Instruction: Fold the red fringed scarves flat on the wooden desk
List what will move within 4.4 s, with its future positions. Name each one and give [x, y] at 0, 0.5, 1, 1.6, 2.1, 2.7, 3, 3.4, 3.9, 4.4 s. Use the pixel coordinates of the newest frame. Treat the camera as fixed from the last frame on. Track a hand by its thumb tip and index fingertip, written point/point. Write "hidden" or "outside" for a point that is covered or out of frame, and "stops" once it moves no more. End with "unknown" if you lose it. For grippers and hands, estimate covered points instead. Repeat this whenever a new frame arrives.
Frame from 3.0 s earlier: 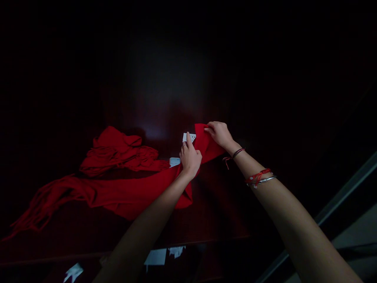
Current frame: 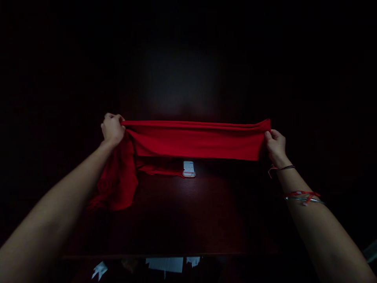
red fringed scarf: [168, 141] [164, 161] [172, 194] [170, 197] [169, 198] [178, 197] [169, 194] [172, 193] [173, 206] [168, 192]
left hand: [121, 128]/[123, 123] [116, 144]/[115, 141] [111, 195]/[119, 194] [107, 200]/[121, 193] [86, 205]/[97, 198] [79, 200]/[93, 197] [100, 226]/[116, 202] [109, 202]/[121, 198] [139, 209]/[135, 204] [108, 162]/[106, 160]
right hand: [265, 133]/[263, 134] [247, 155]/[250, 157] [248, 180]/[245, 177] [209, 197]/[207, 190] [215, 197]/[214, 191] [155, 213]/[149, 207] [174, 209]/[163, 204] [215, 195]/[205, 190] [190, 221]/[182, 209] [172, 208]/[170, 193]

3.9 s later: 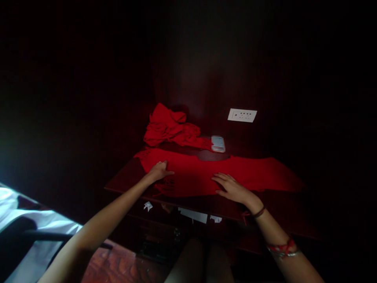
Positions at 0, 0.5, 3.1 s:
red fringed scarf: [203, 175] [200, 162] [181, 167]
left hand: [174, 171]/[169, 167] [146, 127]/[144, 126] [171, 164]/[171, 156]
right hand: [220, 190]/[212, 178] [204, 176]/[202, 162] [276, 192]/[277, 175]

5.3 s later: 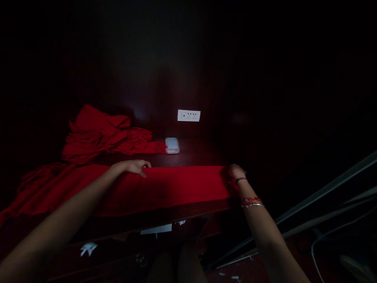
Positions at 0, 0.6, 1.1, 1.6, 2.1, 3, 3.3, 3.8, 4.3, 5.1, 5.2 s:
red fringed scarf: [133, 190] [125, 174] [120, 176] [135, 180] [127, 178] stops
left hand: [147, 175]/[149, 170] [154, 184]/[156, 172] [140, 183]/[142, 180] [137, 173]/[141, 170] [137, 196]/[141, 194] [158, 185]/[159, 187] [165, 189]/[170, 182] [180, 183]/[183, 178] [183, 182]/[183, 181] [183, 185]/[186, 185] [185, 186]/[187, 184]

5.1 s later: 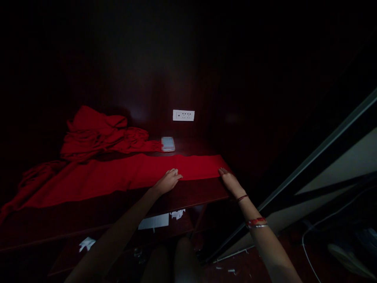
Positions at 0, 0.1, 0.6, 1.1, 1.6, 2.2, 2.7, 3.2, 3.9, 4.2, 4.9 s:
red fringed scarf: [127, 173] [126, 173] [129, 174] [127, 174] [133, 173] [135, 168] [134, 168] [135, 167] [135, 174] [135, 173] [139, 173]
left hand: [178, 180]/[181, 179] [181, 180]/[182, 179] [184, 168]/[179, 161] [183, 168]/[179, 161] [179, 165]/[177, 160] [141, 182]/[151, 177] [144, 177]/[149, 177] [144, 181]/[146, 179] [141, 192]/[142, 189] [137, 192]/[137, 192] [103, 194]/[108, 184]
right hand: [224, 176]/[218, 170] [223, 177]/[217, 169] [200, 167]/[200, 160] [191, 165]/[191, 159] [194, 166]/[195, 158] [186, 175]/[184, 165] [176, 176]/[175, 177] [175, 177]/[174, 175] [180, 183]/[177, 182] [181, 183]/[178, 182] [179, 177]/[178, 176]

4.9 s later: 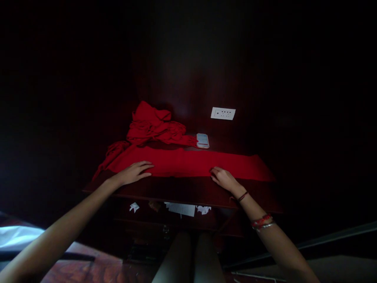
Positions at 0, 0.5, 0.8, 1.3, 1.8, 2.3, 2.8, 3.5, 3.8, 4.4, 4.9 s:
left hand: [150, 173]/[154, 166] [142, 167]/[152, 165] [137, 169]/[146, 168] [135, 163]/[139, 162] [130, 174]/[136, 170] [118, 177]/[135, 171] [131, 170]/[130, 166] [165, 162]/[174, 162] [163, 160]/[168, 158] [167, 153]/[170, 153] [176, 176]/[173, 172]
right hand: [211, 175]/[210, 173] [190, 170]/[189, 171] [189, 176]/[186, 175] [192, 168]/[190, 167] [194, 175]/[191, 174] [200, 180]/[190, 175] [207, 174]/[198, 169] [201, 175]/[197, 167] [201, 173]/[198, 166] [202, 165]/[196, 160] [204, 180]/[199, 177]

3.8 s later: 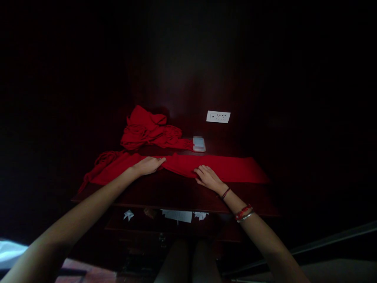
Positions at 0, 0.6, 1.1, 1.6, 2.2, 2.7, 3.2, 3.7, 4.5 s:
red fringed scarf: [173, 164] [171, 161] [170, 171] [169, 170] [166, 169] [166, 167] [163, 169] [169, 170] [180, 168]
left hand: [158, 165]/[164, 163] [163, 158]/[165, 158] [171, 181]/[168, 177] [172, 167]/[171, 157] [192, 175]/[195, 166] [197, 174]/[200, 164] [186, 174]/[189, 166] [161, 173]/[162, 163] [170, 168]/[169, 161]
right hand: [197, 178]/[194, 171] [198, 170]/[192, 164] [200, 184]/[195, 182] [201, 187]/[193, 181] [220, 182]/[217, 173] [214, 172]/[214, 163] [215, 179]/[215, 170] [190, 173]/[191, 164] [184, 178]/[185, 168]

